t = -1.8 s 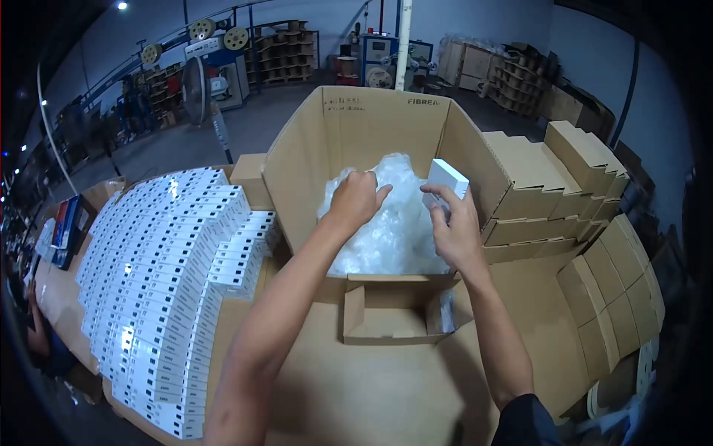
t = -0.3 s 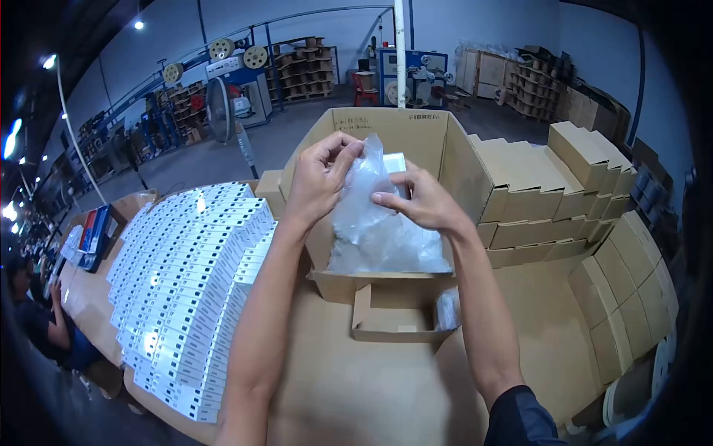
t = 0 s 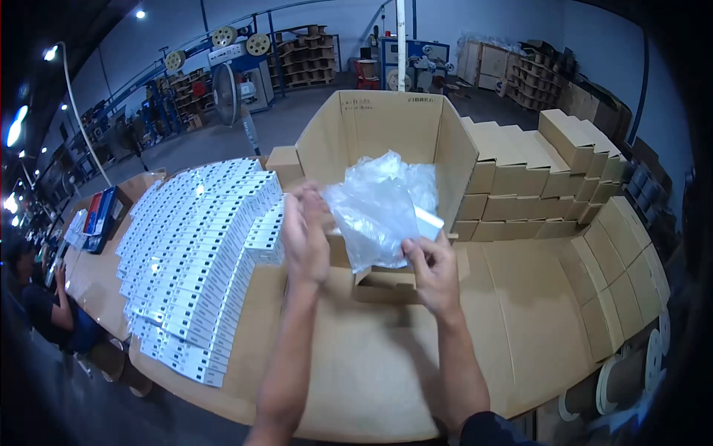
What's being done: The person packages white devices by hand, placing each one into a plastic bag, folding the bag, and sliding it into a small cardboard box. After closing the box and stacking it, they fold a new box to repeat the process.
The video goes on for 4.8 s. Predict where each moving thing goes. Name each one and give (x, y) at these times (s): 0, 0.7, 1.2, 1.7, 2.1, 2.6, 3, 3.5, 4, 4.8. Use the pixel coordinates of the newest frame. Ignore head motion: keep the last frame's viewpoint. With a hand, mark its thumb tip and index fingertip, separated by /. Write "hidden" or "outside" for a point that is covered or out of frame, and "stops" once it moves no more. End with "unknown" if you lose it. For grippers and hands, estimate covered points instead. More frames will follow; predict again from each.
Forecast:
white square device: (422, 231) (411, 366) (409, 374) (411, 378) (400, 375) (376, 361) (358, 376) (356, 378) (351, 364) (368, 359)
clear plastic bag: (372, 223) (371, 390) (382, 400) (377, 369) (355, 381) (357, 394) (353, 392) (360, 393) (352, 377) (366, 366)
left hand: (313, 191)/(315, 185) (372, 394)/(356, 381) (383, 386)/(369, 385) (346, 382)/(330, 359) (368, 397)/(358, 377) (366, 401)/(357, 387) (360, 398)/(351, 385) (341, 391)/(347, 376) (326, 375)/(334, 358) (341, 363)/(340, 338)
right hand: (404, 242)/(402, 252) (393, 386)/(393, 384) (396, 392)/(399, 388) (399, 390)/(399, 388) (386, 397)/(390, 387) (391, 373)/(419, 352) (369, 375)/(384, 358) (360, 372)/(368, 361) (380, 372)/(378, 366) (397, 346)/(390, 345)

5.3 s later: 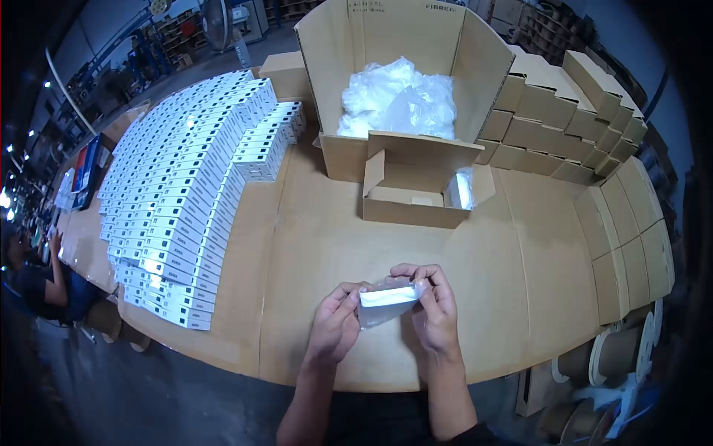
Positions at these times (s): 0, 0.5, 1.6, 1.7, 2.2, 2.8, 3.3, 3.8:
white square device: (388, 299) (389, 299) (390, 301) (396, 302) (402, 298) (392, 305) stops
left hand: (351, 290)/(363, 287) (359, 288)/(363, 281) (362, 288)/(372, 288) (364, 287)/(375, 287) (353, 281)/(346, 253) (364, 288)/(379, 292) (356, 294)/(370, 292) (381, 314)/(382, 288)
right hand: (422, 277)/(414, 280) (420, 278)/(412, 280) (414, 288)/(405, 284) (422, 288)/(411, 287) (434, 271)/(425, 273) (419, 284)/(426, 263) (406, 321)/(405, 299) (408, 314)/(408, 295)

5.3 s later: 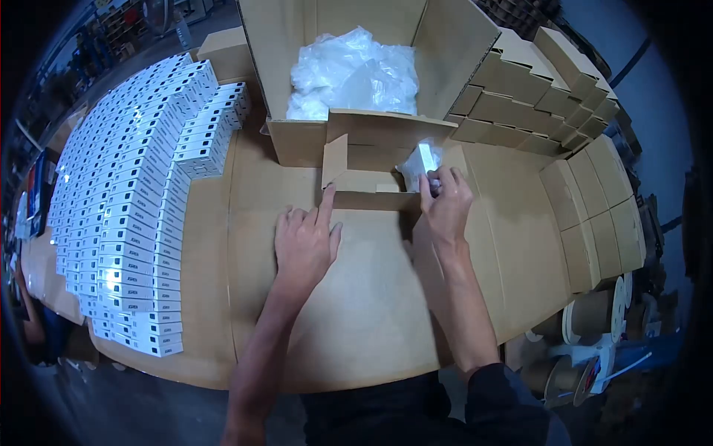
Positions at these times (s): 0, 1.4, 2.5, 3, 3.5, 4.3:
white square device: hidden (199, 170) (412, 72) (405, 7) (406, 163) (396, 301)
clear plastic bag: hidden hidden (369, 89) (369, 52) (326, 171) (365, 347)
left hand: (334, 226)/(330, 186) (195, 186)/(192, 170) (374, 82)/(365, 67) (371, 48)/(348, 45) (259, 135)/(264, 166) (323, 329)/(335, 336)
right hand: (426, 178)/(433, 178) (226, 169)/(208, 140) (394, 96)/(399, 86) (398, 29)/(397, 23) (376, 193)/(379, 204) (385, 333)/(385, 325)

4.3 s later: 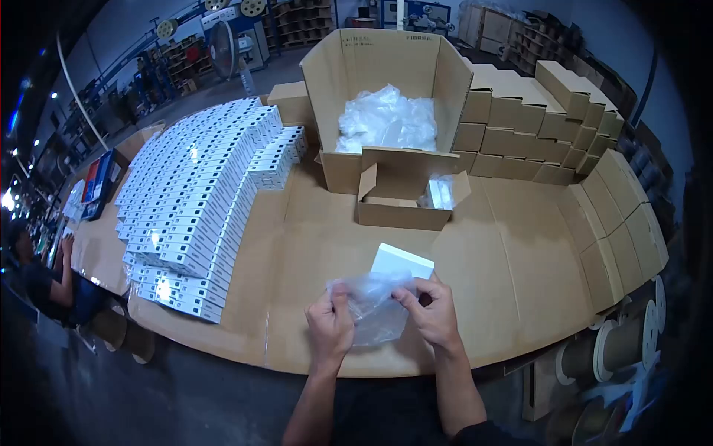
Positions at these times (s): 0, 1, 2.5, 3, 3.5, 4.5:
white square device: (400, 270) (414, 272) (378, 264) (388, 284) (371, 285) (381, 289)
clear plastic bag: (373, 307) (390, 312) (377, 317) (384, 313) (373, 303) (380, 289)
left hand: (341, 280)/(351, 297) (385, 286)/(371, 286) (382, 328)/(366, 299) (390, 329)/(376, 302) (346, 298)/(359, 289) (344, 286)/(351, 269)
right hand: (390, 295)/(392, 292) (400, 299)/(407, 295) (391, 270)/(417, 258) (394, 282)/(409, 268) (407, 280)/(410, 268) (391, 296)/(405, 266)

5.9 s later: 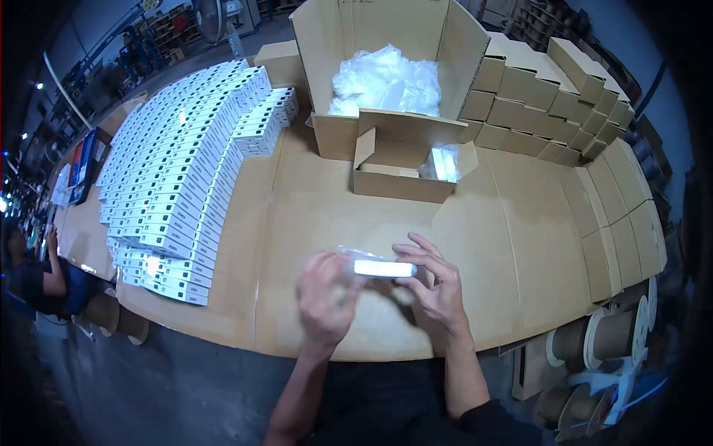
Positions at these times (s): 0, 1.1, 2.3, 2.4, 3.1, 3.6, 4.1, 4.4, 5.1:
white square device: (384, 270) (441, 152) (431, 163) stops
clear plastic bag: (377, 266) (438, 147) (430, 160) stops
white square device: hidden hidden hidden hidden (251, 141) (292, 135) (444, 64) (439, 67) (437, 109)
clear plastic bag: hidden hidden hidden hidden hidden hidden (403, 93) (398, 86) (390, 136)
left hand: (355, 273)/(346, 254) (358, 195)/(356, 171) (323, 194)/(318, 179) (291, 183)/(284, 166) (248, 155)/(245, 136) (293, 165)/(291, 149) (393, 98)/(397, 77) (383, 71)/(379, 62) (336, 127)/(325, 112)
right hand: (399, 280)/(399, 263) (453, 181)/(460, 179) (423, 184)/(433, 161) (388, 176)/(394, 147) (277, 145)/(267, 112) (296, 135)/(288, 130) (442, 75)/(430, 69) (424, 75)/(427, 66) (432, 124)/(432, 136)

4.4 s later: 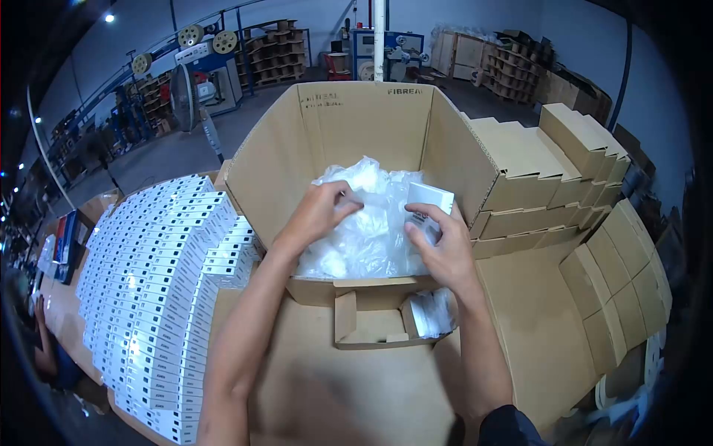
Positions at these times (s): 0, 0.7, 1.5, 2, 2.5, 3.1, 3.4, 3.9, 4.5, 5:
white square device: (428, 212) (425, 322) outside outside (390, 443) (389, 445) outside outside (398, 443) (400, 441)
clear plastic bag: (377, 229) (366, 359) outside outside outside outside outside outside outside outside
left hand: (358, 211)/(353, 196) (299, 364)/(284, 337) outside outside outside outside outside outside outside/(324, 424) outside/(346, 443)
right hand: (408, 228)/(412, 210) (417, 349)/(418, 346) outside outside outside outside outside outside outside outside

